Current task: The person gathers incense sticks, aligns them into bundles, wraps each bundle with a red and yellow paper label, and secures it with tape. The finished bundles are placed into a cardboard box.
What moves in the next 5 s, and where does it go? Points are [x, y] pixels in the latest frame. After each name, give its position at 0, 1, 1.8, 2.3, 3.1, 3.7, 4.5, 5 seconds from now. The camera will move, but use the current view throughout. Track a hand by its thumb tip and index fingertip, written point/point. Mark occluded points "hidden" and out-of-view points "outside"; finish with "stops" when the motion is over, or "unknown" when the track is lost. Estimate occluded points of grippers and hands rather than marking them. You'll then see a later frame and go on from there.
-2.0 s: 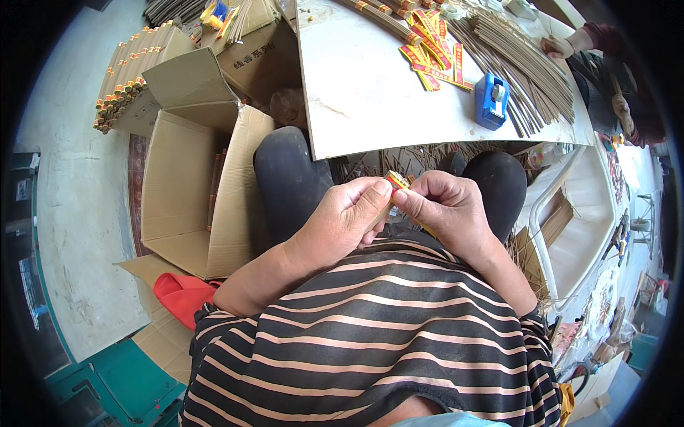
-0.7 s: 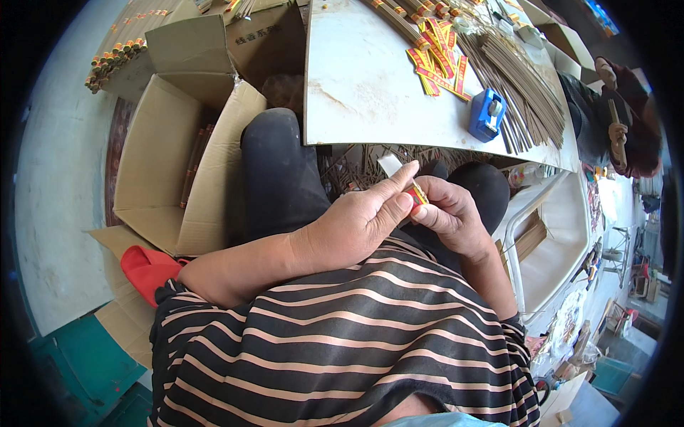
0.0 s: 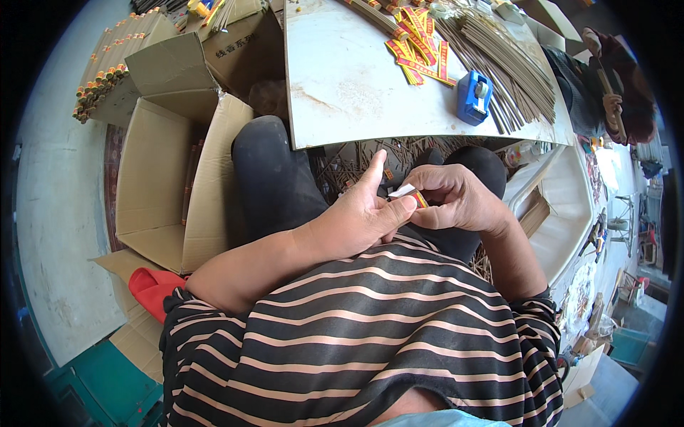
bundle of brown incense sticks: [379, 217] [370, 232] [365, 209] [364, 215] [357, 220] [410, 115] [420, 114] [420, 121]
red and yellow paper label: [415, 199] [409, 214] [394, 187] [388, 181] [402, 179] [485, 68] [484, 80] [487, 81]
left hand: [414, 201]/[380, 160] [389, 187]/[394, 172] [388, 183]/[377, 160] [380, 174]/[391, 176] [404, 178]/[405, 193] [486, 60]/[480, 73] [486, 75]/[482, 85] [492, 82]/[485, 93]
right hand: [412, 217]/[399, 203] [415, 222]/[408, 208] [397, 199]/[403, 195] [397, 189]/[400, 191] [405, 188]/[405, 183] [475, 104]/[471, 110] [476, 112]/[473, 118] [479, 131]/[475, 135]

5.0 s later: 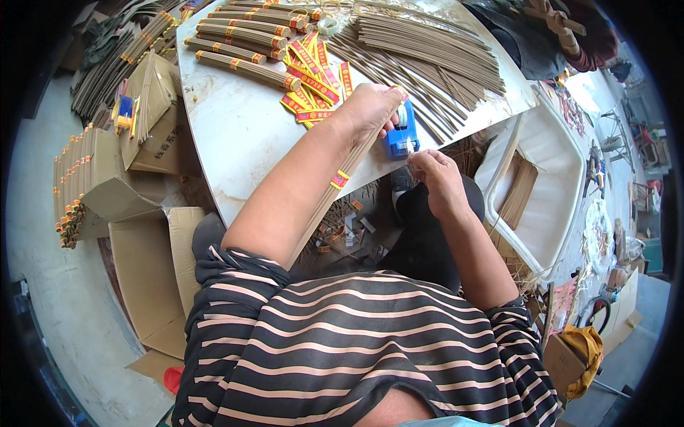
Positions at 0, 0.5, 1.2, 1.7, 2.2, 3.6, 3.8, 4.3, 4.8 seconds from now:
bundle of brown incense sticks: [342, 176] [342, 177] [320, 197] [281, 296] [283, 296] [294, 313] [295, 317] [303, 313] [304, 309]
red and yellow paper label: [401, 94] [401, 94] [374, 92] [337, 202] [339, 203] [341, 226] [345, 232] [348, 239] [341, 247]
left hand: [407, 92]/[404, 108] [405, 92]/[402, 109] [382, 92]/[381, 108] [355, 226]/[355, 215] [355, 228]/[357, 216] [355, 261]/[366, 235] [354, 261]/[373, 237] [314, 226]/[368, 188] [313, 213]/[375, 189]
right hand: [412, 156]/[411, 159] [412, 153]/[411, 157] [434, 160]/[429, 164] [357, 222]/[361, 221] [355, 220]/[357, 217] [350, 238]/[367, 225] [353, 248]/[366, 227] [358, 247]/[358, 242] [356, 248]/[348, 244]

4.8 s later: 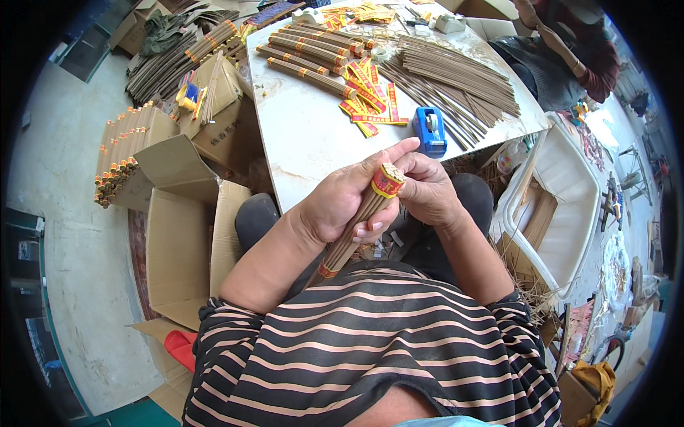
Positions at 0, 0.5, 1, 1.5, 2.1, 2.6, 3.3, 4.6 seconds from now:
bundle of brown incense sticks: [348, 237] [276, 129] [389, 105] [315, 124] [314, 174] [324, 166] [333, 178] [307, 123]
red and yellow paper label: [387, 183] [174, 78] [339, 189] [345, 196] [367, 275] [383, 260] [371, 266] hidden
left hand: [374, 143]/[413, 150] [129, 87]/[186, 62] [279, 159]/[272, 151] [329, 104]/[307, 72] [277, 81]/[271, 68] [287, 78]/[279, 67] [329, 118]/[338, 112] [320, 78]/[299, 92]
right hand: [399, 181]/[392, 181] [344, 241]/[333, 232] [360, 102]/[364, 103] [306, 158]/[308, 146] [303, 195]/[318, 191] [312, 192]/[328, 183] [314, 197]/[318, 190] [285, 175]/[279, 141]

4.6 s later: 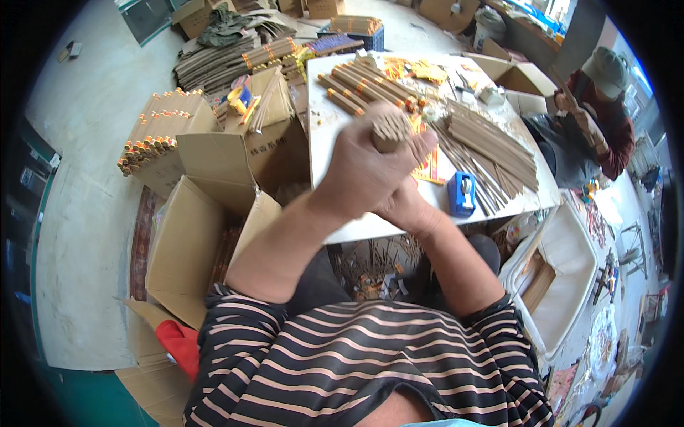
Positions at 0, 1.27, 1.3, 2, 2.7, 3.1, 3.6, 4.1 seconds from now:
bundle of brown incense sticks: [393, 165] [334, 267] [334, 267] [333, 267] [332, 270] [331, 275] [335, 299] [339, 300]
red and yellow paper label: hidden [426, 188] [418, 169] [406, 173] [407, 171] [412, 171] [389, 259] [397, 263]
left hand: [431, 137]/[409, 141] [382, 234]/[372, 238] [381, 234]/[373, 238] [380, 234]/[372, 239] [381, 235]/[370, 238] [385, 237]/[372, 242] [390, 266]/[384, 253] [396, 271]/[391, 256]
right hand: [351, 203]/[351, 171] [416, 171]/[419, 166] [416, 172]/[419, 165] [409, 176]/[411, 171] [408, 174]/[411, 170] [406, 164]/[407, 164] [380, 246]/[387, 249] [386, 249]/[393, 253]

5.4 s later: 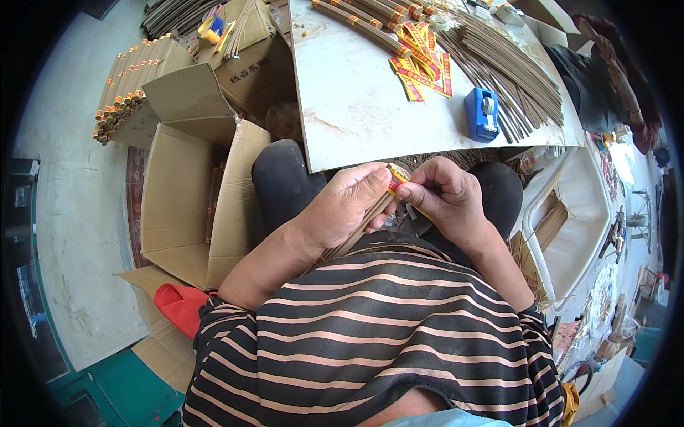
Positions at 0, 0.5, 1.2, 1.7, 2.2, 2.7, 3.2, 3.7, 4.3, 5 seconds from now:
bundle of brown incense sticks: [356, 230] [368, 209] [382, 222] [388, 232] [391, 236] [391, 241] [392, 239] [394, 243] [380, 217] [368, 228]
red and yellow paper label: [399, 184] [400, 177] [416, 186] [424, 201] [427, 204] [426, 217] [428, 225] [431, 237] [411, 182] [411, 193]
left hand: [384, 167]/[405, 186] [391, 172]/[402, 174] [410, 191]/[418, 171] [420, 197]/[418, 168] [427, 201]/[417, 184] [431, 213]/[439, 194] [419, 199]/[440, 200] [432, 210]/[441, 205] [405, 183]/[406, 182] [398, 178]/[413, 184]
right hand: [399, 192]/[414, 188] [408, 174]/[424, 170] [419, 200]/[410, 198] [426, 212]/[410, 203] [429, 217]/[415, 205] [433, 217]/[423, 209] [434, 222]/[425, 218] [438, 229]/[435, 231] [412, 196]/[418, 200] [414, 203]/[422, 192]

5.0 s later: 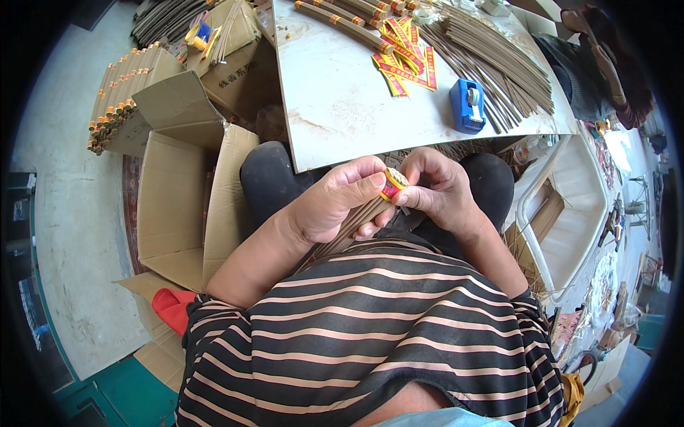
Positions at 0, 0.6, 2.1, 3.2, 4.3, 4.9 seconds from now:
bundle of brown incense sticks: [351, 224] [355, 229] [428, 123] [413, 116] [351, 216] [358, 217]
red and yellow paper label: hidden hidden [375, 184] [355, 185] hidden hidden
red and yellow paper label: [392, 187] [408, 182] [481, 72] [474, 57] [428, 130] [426, 132]
left hand: [377, 173]/[394, 178] [397, 182]/[410, 198] [479, 62]/[479, 78] [470, 49]/[470, 67] [439, 152]/[435, 152] [434, 159]/[436, 152]
right hand: [395, 197]/[405, 186] [398, 206]/[405, 175] [475, 113]/[475, 120] [504, 130]/[500, 137] [442, 145]/[446, 152] [434, 143]/[444, 147]

